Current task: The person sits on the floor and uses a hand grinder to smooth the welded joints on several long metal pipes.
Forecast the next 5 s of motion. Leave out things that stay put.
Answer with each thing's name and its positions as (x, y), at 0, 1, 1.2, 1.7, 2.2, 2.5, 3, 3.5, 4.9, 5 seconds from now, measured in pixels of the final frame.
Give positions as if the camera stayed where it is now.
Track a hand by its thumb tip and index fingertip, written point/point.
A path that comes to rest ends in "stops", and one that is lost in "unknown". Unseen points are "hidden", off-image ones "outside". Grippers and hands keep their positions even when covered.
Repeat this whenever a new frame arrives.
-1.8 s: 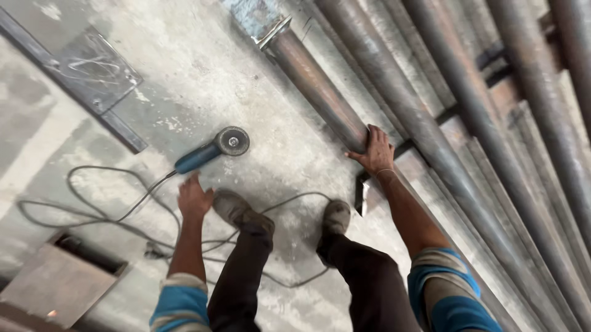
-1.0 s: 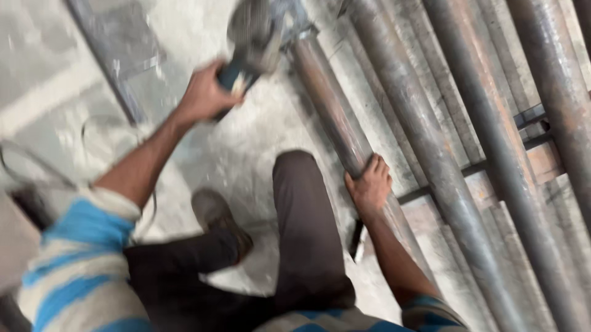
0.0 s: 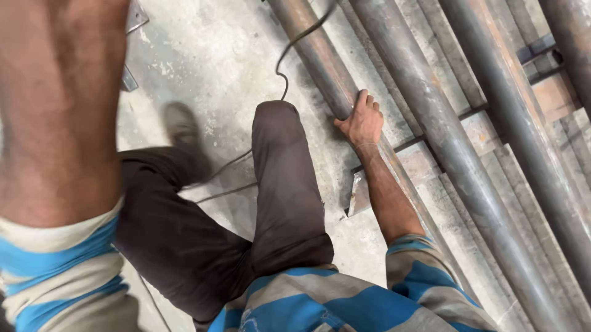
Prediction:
corded angle grinder with blue disc: hidden (378, 38) (400, 36) (378, 51) (371, 3) (359, 8) (360, 6) outside outside outside
right hand: (337, 123)/(363, 97) (414, 148)/(428, 99) (404, 138)/(437, 107) (366, 152)/(395, 102) (365, 74)/(392, 44) (369, 71)/(391, 39) (370, 72)/(394, 31) (377, 59)/(412, 20) (376, 61)/(398, 53) (375, 59)/(401, 48)

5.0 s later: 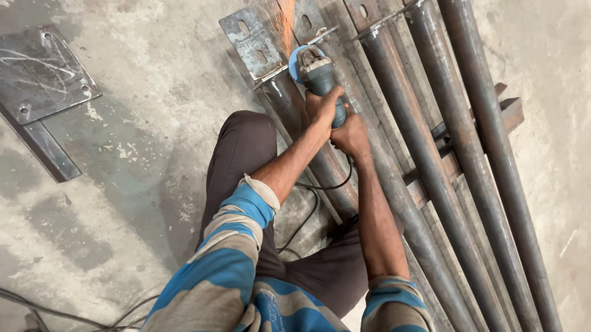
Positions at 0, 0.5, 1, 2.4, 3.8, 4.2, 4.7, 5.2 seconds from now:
corded angle grinder with blue disc: (321, 83) (313, 87) (321, 79) (307, 87) (326, 100) (324, 89) (317, 87) (318, 84)
left hand: (341, 90)/(328, 89) (334, 90)/(323, 89) (339, 84)/(328, 87) (327, 83)/(317, 86) (344, 107)/(319, 111) (344, 96)/(333, 96) (337, 93)/(332, 94) (338, 90)/(331, 93)
right hand: (324, 128)/(336, 123) (321, 131)/(338, 110) (325, 126)/(338, 115) (324, 128)/(334, 109) (325, 141)/(325, 142) (321, 132)/(332, 124) (321, 127)/(335, 113) (323, 128)/(334, 119)

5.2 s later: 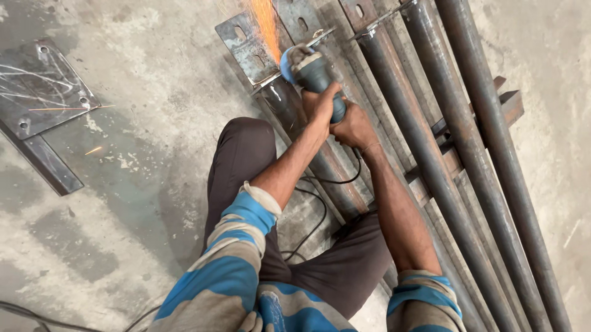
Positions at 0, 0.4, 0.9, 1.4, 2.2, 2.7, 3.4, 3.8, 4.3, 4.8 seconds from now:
corded angle grinder with blue disc: (317, 79) (307, 88) (308, 86) (319, 81) (327, 88) (324, 86) (306, 92) (309, 89) (311, 89) (320, 86)
left hand: (338, 85)/(331, 88) (330, 90)/(315, 90) (331, 90)/(313, 93) (340, 86)/(327, 88) (346, 96)/(332, 95) (344, 93)/(329, 91) (329, 93)/(312, 94) (332, 95)/(307, 91) (335, 95)/(311, 93) (342, 91)/(328, 93)

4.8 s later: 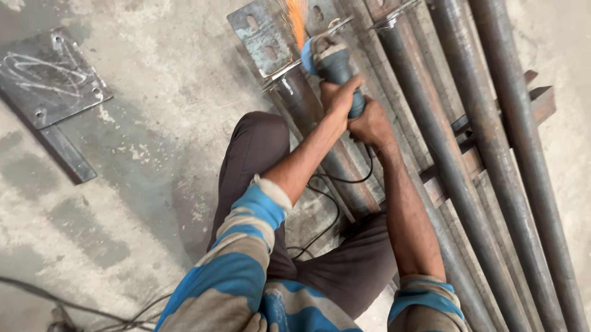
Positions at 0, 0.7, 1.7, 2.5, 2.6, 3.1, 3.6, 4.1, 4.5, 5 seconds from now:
corded angle grinder with blue disc: (337, 71) (338, 78) (336, 73) (329, 87) (333, 87) (330, 99) (335, 102) (330, 106) (329, 107) (312, 115)
left hand: (360, 77)/(345, 79) (361, 88)/(343, 90) (359, 82)/(341, 82) (351, 93)/(327, 92) (354, 101)/(328, 97) (345, 101)/(337, 107) (344, 103)/(337, 105) (340, 109)/(326, 110) (337, 119)/(321, 110) (332, 125)/(316, 117)
right hand: (340, 118)/(351, 108) (340, 124)/(349, 117) (340, 120)/(351, 109) (333, 134)/(339, 119) (331, 141)/(334, 123) (331, 134)/(327, 131) (333, 136)/(327, 138) (330, 145)/(324, 145) (321, 153)/(320, 139) (313, 168)/(320, 141)

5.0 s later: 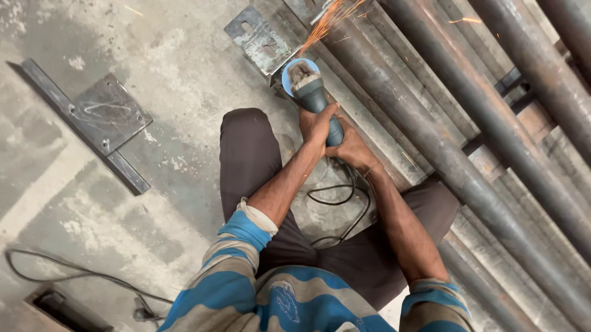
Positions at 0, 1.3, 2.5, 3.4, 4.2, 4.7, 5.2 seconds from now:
corded angle grinder with blue disc: (312, 99) (312, 89) (306, 98) (320, 78) (316, 93) (308, 94) (311, 90)
left hand: (335, 105)/(321, 100) (332, 95)/(318, 93) (330, 101)/(311, 99) (336, 73)/(333, 75) (335, 98)/(315, 92) (330, 100)/(311, 97) (334, 95)/(319, 92)
right hand: (320, 151)/(326, 123) (324, 141)/(335, 105) (327, 145)/(335, 111) (325, 111)/(325, 111) (317, 137)/(319, 126) (317, 143)/(320, 120) (318, 138)/(324, 117)

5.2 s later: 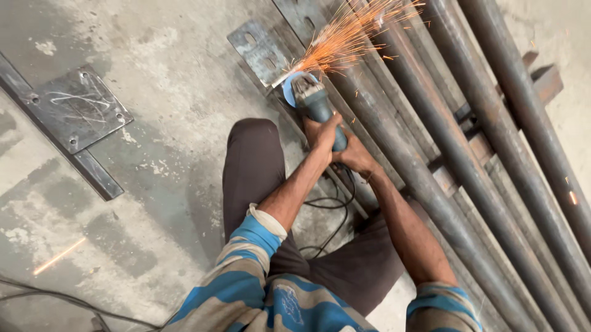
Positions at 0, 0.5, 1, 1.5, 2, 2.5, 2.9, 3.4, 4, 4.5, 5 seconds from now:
corded angle grinder with blue disc: (317, 108) (314, 108) (313, 107) (308, 112) (331, 93) (329, 100) (322, 102) (312, 108) (302, 123) (293, 122) (293, 119)
left hand: (339, 114)/(321, 110) (337, 115)/(320, 110) (333, 113)/(321, 109) (332, 115)/(320, 113) (347, 96)/(341, 100) (346, 100)/(340, 106) (341, 108)/(334, 108) (332, 117)/(313, 112) (321, 124)/(312, 125) (310, 120)/(309, 121) (309, 119)/(307, 119)
right hand: (325, 155)/(328, 135) (326, 156)/(330, 130) (334, 154)/(339, 126) (333, 153)/(337, 122) (336, 135)/(333, 128) (333, 133)/(330, 135) (325, 144)/(323, 141) (320, 159)/(319, 137) (324, 161)/(329, 132) (320, 155)/(325, 126) (320, 155)/(323, 125)

